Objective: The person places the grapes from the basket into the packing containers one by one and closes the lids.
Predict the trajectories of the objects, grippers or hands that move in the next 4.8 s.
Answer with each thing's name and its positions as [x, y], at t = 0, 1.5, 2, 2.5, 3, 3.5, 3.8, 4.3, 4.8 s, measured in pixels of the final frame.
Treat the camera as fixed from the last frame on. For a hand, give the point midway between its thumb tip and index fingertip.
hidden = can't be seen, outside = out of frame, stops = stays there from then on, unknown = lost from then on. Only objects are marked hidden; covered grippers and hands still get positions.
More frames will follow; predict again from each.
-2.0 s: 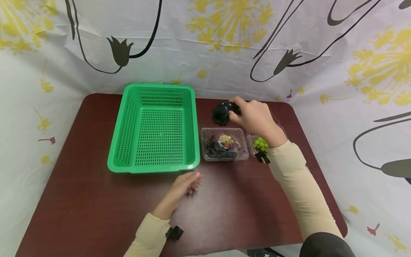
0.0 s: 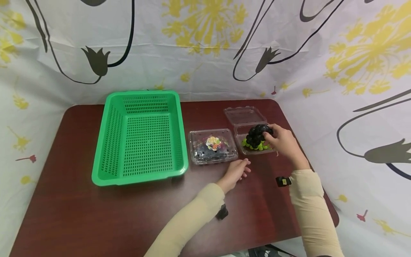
left hand: [253, 161] [253, 154] stops

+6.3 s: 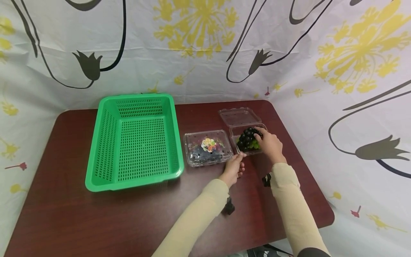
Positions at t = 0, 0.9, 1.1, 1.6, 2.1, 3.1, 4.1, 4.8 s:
right hand: [259, 130] [257, 128] [256, 130] [256, 133] [254, 131] [268, 122] stops

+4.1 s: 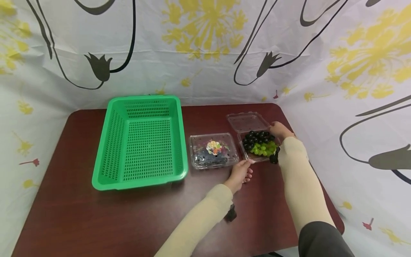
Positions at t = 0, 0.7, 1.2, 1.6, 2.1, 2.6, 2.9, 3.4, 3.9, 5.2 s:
right hand: [274, 124] [274, 126] [271, 121] [277, 112] [285, 108] [287, 115] [290, 122] [288, 138] [286, 143] [285, 153]

